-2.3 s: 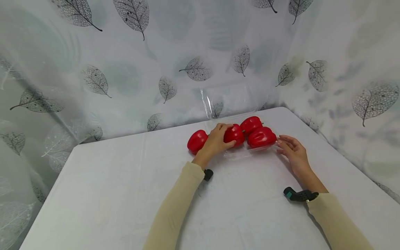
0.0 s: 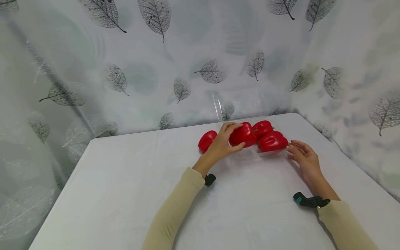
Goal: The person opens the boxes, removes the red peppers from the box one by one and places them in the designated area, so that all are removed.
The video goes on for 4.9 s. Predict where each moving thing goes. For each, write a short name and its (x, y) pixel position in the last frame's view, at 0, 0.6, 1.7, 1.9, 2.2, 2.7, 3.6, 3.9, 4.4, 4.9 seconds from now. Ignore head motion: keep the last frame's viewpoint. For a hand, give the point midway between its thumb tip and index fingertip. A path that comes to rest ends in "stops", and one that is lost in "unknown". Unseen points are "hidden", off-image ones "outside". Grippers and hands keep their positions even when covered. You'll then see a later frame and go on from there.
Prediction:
red bell pepper: (242, 135) (242, 137) (234, 140) (232, 141) (230, 142) (225, 145) (218, 148) (217, 149) (214, 152) (211, 153)
left hand: (245, 135) (244, 138) (236, 141) (234, 142) (233, 143) (228, 145) (221, 148) (219, 150) (217, 152) (214, 151)

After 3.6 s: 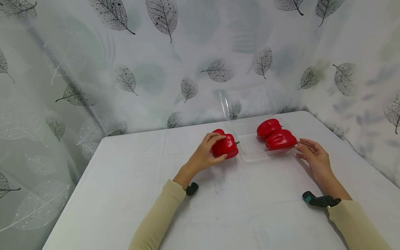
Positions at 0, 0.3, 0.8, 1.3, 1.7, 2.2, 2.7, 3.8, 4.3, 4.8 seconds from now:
red bell pepper: (224, 147) (223, 148) (220, 151) stops
left hand: (227, 147) (226, 148) (224, 150) (221, 150) (221, 150) (222, 150) (223, 149) (230, 150) (238, 148) (246, 148)

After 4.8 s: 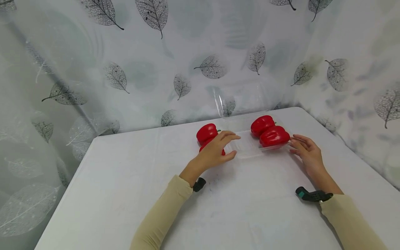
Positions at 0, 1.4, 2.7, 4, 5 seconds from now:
left hand: (239, 146) (259, 141) (267, 139) (273, 136) (274, 137)

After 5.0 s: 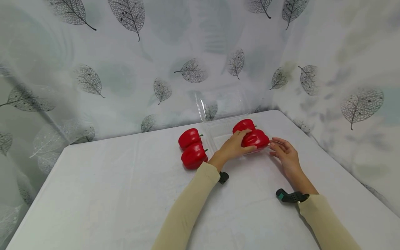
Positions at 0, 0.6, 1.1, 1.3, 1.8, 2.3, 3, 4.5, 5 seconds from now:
red bell pepper: (255, 140) (255, 140) (254, 138) (254, 138) (255, 138) (256, 136) (257, 135) (251, 139) (246, 139)
left hand: (255, 140) (255, 140) (253, 136) (253, 136) (253, 137) (254, 136) (256, 136) (249, 141) (244, 142)

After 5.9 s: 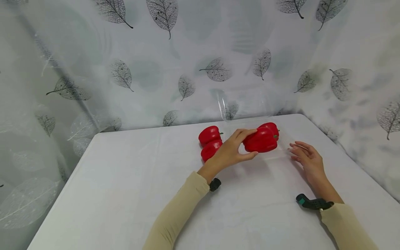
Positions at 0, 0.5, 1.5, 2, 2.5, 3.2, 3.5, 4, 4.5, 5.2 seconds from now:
red bell pepper: (260, 140) (254, 140) (243, 139) (237, 138) (232, 137) (220, 136) (215, 136) (208, 137) (200, 138) (190, 137)
left hand: (259, 143) (252, 143) (242, 142) (235, 141) (230, 140) (219, 139) (214, 138) (206, 139) (199, 141) (189, 139)

